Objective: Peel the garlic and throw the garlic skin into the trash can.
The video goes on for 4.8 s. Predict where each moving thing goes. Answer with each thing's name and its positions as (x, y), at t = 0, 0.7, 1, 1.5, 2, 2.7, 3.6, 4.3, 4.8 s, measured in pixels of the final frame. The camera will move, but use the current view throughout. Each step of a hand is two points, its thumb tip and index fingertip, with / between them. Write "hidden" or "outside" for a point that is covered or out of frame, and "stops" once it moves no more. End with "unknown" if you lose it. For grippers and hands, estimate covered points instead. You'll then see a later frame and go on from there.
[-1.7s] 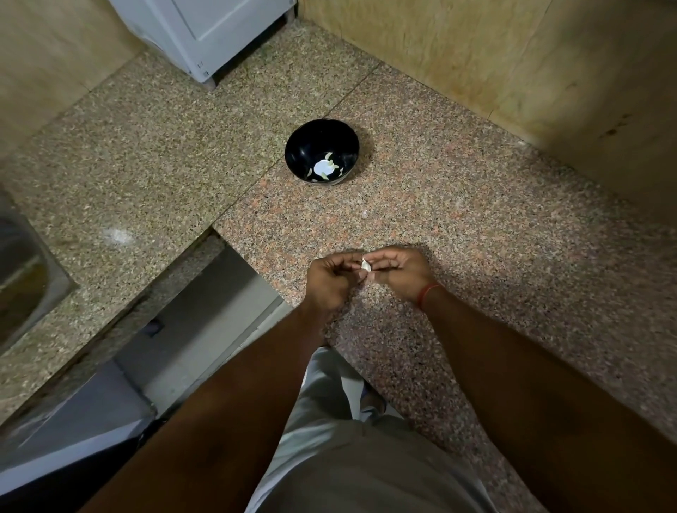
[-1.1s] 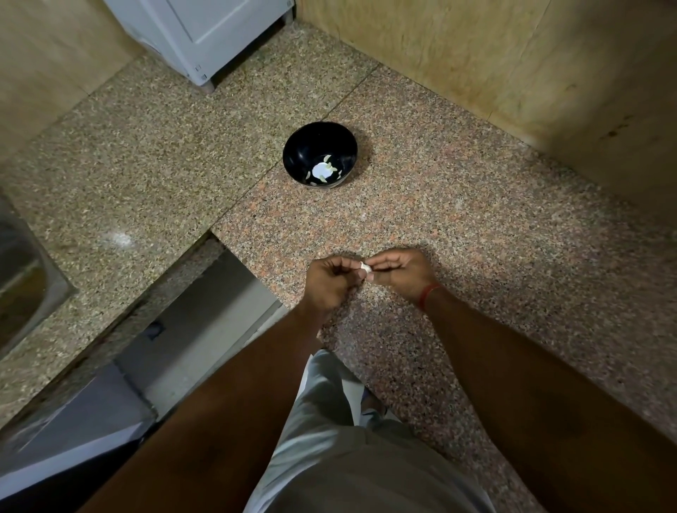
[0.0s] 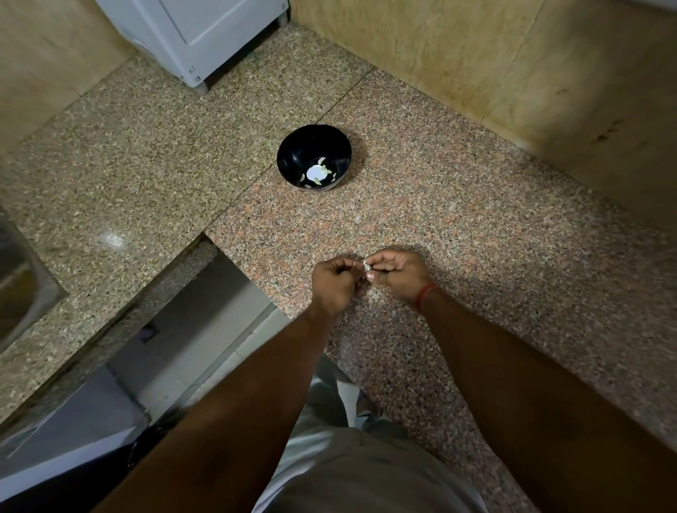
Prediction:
garlic clove: hidden hidden hidden hidden hidden hidden (346, 278) (361, 322) (362, 320)
left hand: (360, 271)/(362, 276) (357, 273)/(358, 278) (358, 269)/(358, 277) (368, 262)/(362, 267) (363, 273)/(360, 276) (367, 262)/(360, 273) (345, 274)/(349, 274) (354, 320)/(349, 323) (361, 319)/(348, 329)
right hand: (371, 281)/(368, 267) (371, 281)/(368, 266) (370, 282)/(367, 266) (370, 282)/(367, 267) (367, 281)/(365, 266) (368, 282)/(366, 267) (367, 271)/(358, 257) (372, 324)/(366, 323) (369, 325)/(368, 325)

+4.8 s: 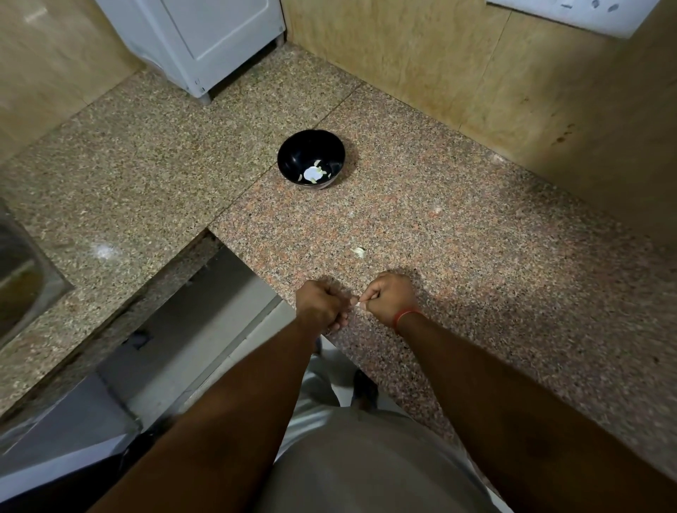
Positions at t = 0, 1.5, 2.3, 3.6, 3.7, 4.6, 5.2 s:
garlic clove: (358, 303) (360, 296) (362, 288) (359, 277) (360, 277) (364, 276) (366, 274)
left hand: (357, 301)/(345, 311) (355, 297)/(353, 296) (356, 292)/(355, 290) (352, 282)/(356, 279) (352, 282)/(355, 279) (352, 280)/(354, 284) (359, 280)/(360, 284)
right hand: (364, 307)/(363, 306) (373, 295)/(367, 299) (375, 293)/(369, 294) (384, 287)/(381, 294) (387, 287)/(377, 285) (371, 281)/(369, 274) (370, 280)/(370, 269)

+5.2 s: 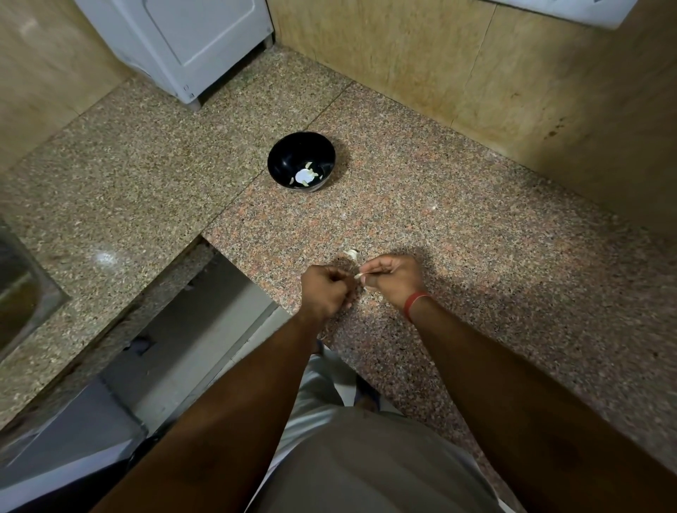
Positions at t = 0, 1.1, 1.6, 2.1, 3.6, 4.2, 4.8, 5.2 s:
garlic clove: (359, 276) (360, 276) (363, 274) (359, 273) (385, 266) stops
papery garlic skin: hidden hidden (366, 287) (366, 287) (366, 287) (363, 296) (351, 305) (338, 315)
left hand: (352, 283)/(354, 286) (351, 277)/(352, 284) (337, 275)/(343, 289) (356, 281)/(356, 276) (347, 290)/(356, 264) (342, 302)/(346, 282) (342, 320)/(348, 308) (327, 334)/(335, 323)
right hand: (363, 282)/(363, 272) (364, 275)/(362, 270) (366, 282)/(365, 262) (361, 280)/(363, 270) (388, 285)/(375, 280) (378, 291)/(358, 273) (367, 309)/(355, 308) (371, 324)/(361, 325)

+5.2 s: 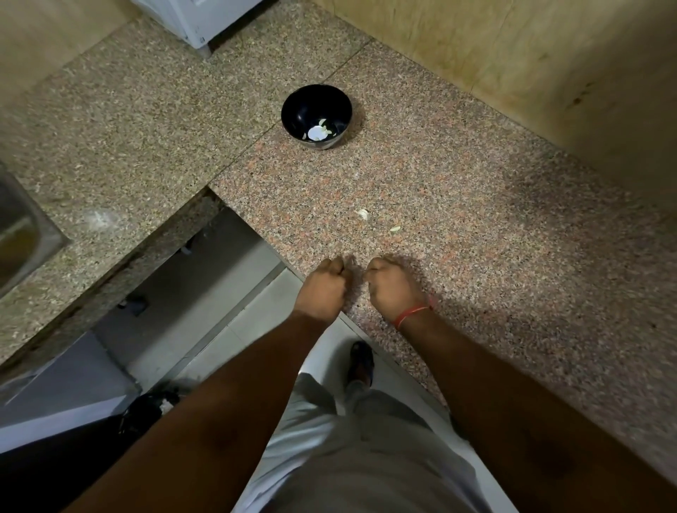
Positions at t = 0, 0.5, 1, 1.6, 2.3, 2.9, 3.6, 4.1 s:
papery garlic skin: (347, 270) (331, 281) (314, 292) (232, 342) (109, 440) (150, 432) hidden hidden
left hand: (333, 290)/(341, 280) (313, 273)/(326, 270) (304, 292)/(312, 290) (239, 339)/(240, 332) (119, 439)/(113, 437) (157, 435)/(155, 431) (123, 454)/(131, 440) (65, 442)/(85, 435)
right hand: (378, 283)/(368, 284) (358, 268)/(343, 260) (333, 297)/(331, 296) (251, 339)/(247, 330) (127, 428)/(119, 423) (157, 429)/(148, 432) (146, 430)/(137, 426) (94, 428)/(82, 414)

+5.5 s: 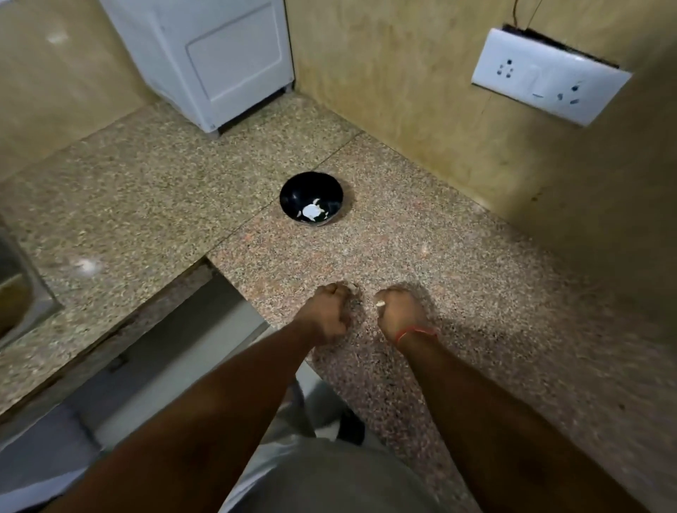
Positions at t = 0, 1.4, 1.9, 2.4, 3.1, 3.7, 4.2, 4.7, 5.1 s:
left hand: (346, 319)/(342, 290) (327, 281)/(334, 272) (344, 303)/(340, 292) (346, 295)/(343, 284) (353, 287)/(354, 281) (349, 282)/(356, 284) (348, 287)/(349, 291) (345, 284)/(345, 290) (352, 288)/(353, 290)
right hand: (385, 312)/(375, 301) (357, 267)/(349, 264) (349, 300)/(352, 298) (350, 302)/(353, 296) (355, 282)/(357, 279) stops

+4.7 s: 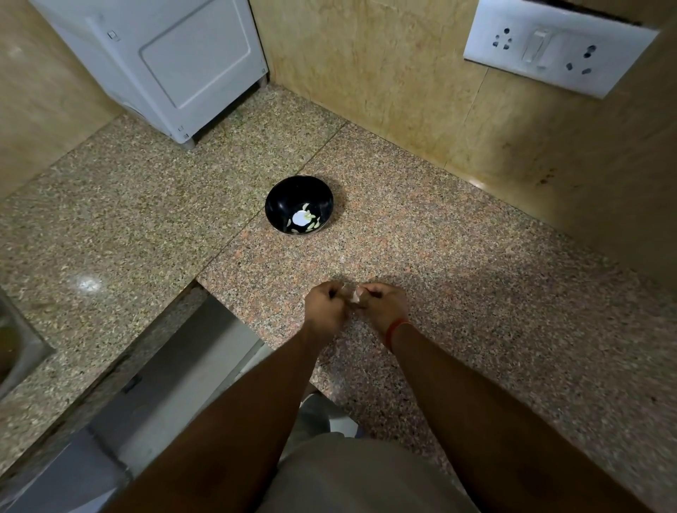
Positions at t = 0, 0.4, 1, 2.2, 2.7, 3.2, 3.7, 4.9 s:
small white garlic cluster: (354, 296) (352, 296) (354, 288) (369, 289) stops
garlic clove: hidden hidden hidden (356, 352) (362, 349) (361, 348) (364, 346) (370, 350)
left hand: (344, 296)/(345, 303) (352, 301)/(353, 303) (348, 290)/(349, 299) (341, 352)/(346, 361) (351, 348)/(359, 355) (352, 350)/(349, 356) (351, 345)/(357, 353) (364, 349)/(367, 356)
right hand: (357, 295)/(355, 294) (354, 294)/(356, 291) (356, 292)/(353, 290) (369, 350)/(373, 365) (375, 348)/(365, 354) (373, 351)/(370, 356) (380, 350)/(373, 357) (378, 354)/(376, 349)

